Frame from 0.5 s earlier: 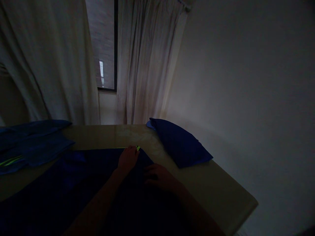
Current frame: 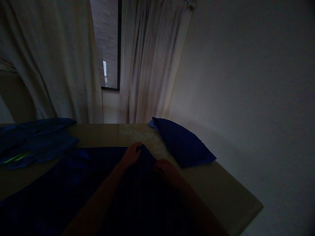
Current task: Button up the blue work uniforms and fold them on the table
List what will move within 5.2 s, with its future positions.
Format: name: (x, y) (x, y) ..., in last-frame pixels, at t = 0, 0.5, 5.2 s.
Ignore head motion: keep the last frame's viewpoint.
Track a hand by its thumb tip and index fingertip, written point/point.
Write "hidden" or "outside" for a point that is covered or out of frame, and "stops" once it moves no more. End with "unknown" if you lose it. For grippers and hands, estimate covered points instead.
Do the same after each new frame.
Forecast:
dark blue work uniform: (101, 189) (101, 189) (123, 184)
right hand: (155, 169)/(152, 172) (156, 170)/(155, 173) (168, 176)/(163, 167)

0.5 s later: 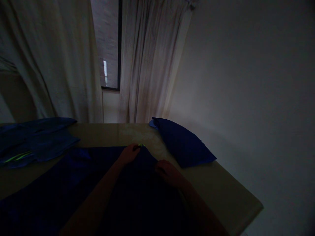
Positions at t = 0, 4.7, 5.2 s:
dark blue work uniform: (101, 189) (123, 184) (211, 157)
right hand: (156, 170)/(155, 173) (168, 176)/(164, 167) (209, 126)/(208, 125)

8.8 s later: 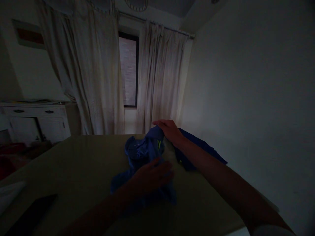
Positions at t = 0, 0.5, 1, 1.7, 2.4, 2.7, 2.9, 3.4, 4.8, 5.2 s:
lighter blue work shirt with neon stripes: (144, 164) (136, 153) (114, 168) (135, 189) (134, 182) (134, 182) (135, 184) (136, 179) stops
left hand: (160, 179)/(170, 178) (139, 109)/(146, 104) (57, 20)/(84, 47) (128, 173)/(129, 165) (129, 168)/(130, 159) (127, 167)/(129, 160) (133, 167)/(132, 169) (138, 177)/(137, 184) (135, 162)/(135, 164) (135, 161)/(135, 163)
right hand: (158, 122)/(152, 124) (155, 139)/(151, 131) (185, 73)/(180, 75) (150, 160)/(147, 151) (147, 166)/(148, 157) (149, 165)/(147, 158) (139, 180)/(140, 177) (139, 191)/(138, 188) (139, 171)/(139, 171) (139, 170)/(139, 171)

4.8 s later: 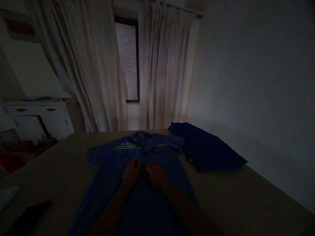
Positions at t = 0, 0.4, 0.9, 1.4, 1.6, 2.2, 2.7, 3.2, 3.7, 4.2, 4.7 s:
left hand: (139, 162)/(139, 163) (139, 161)/(139, 162) (141, 174)/(145, 171) (140, 160)/(141, 160) (140, 161)/(142, 162) (140, 160)/(141, 160) stops
right hand: (144, 172)/(145, 172) (144, 171)/(144, 172) (146, 175)/(147, 174) (144, 163)/(144, 163) (143, 164)/(144, 164) (143, 164)/(143, 162) stops

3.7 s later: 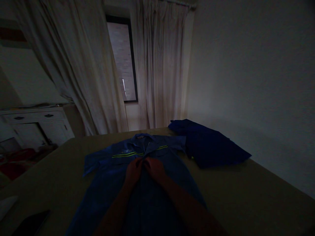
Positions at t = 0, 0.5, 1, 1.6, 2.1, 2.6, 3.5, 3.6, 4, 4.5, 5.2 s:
lighter blue work shirt with neon stripes: (141, 181) (141, 181) (142, 181) (142, 181) (141, 181) (142, 179) (143, 189) (143, 189) (140, 182) stops
left hand: (141, 161)/(143, 159) (140, 159)/(141, 159) (141, 159)/(142, 159) (141, 160)/(143, 160) (142, 160)/(145, 159) (139, 159)/(140, 158) (151, 185)/(146, 173) (150, 186)/(146, 175) (147, 171)/(143, 162) (137, 168)/(142, 166) (138, 167)/(141, 167)
right hand: (144, 163)/(145, 163) (144, 164)/(143, 162) (144, 162)/(144, 163) (143, 162)/(144, 164) (145, 162)/(146, 161) (168, 139)/(166, 140) unknown

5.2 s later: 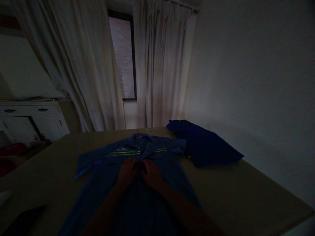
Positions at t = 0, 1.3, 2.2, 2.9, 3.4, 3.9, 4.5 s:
right hand: (142, 169)/(140, 163) (145, 165)/(143, 166) (145, 164)/(145, 163) (144, 166)/(143, 167) (143, 168)/(143, 170) (144, 165)/(142, 167) (143, 167)/(142, 165)

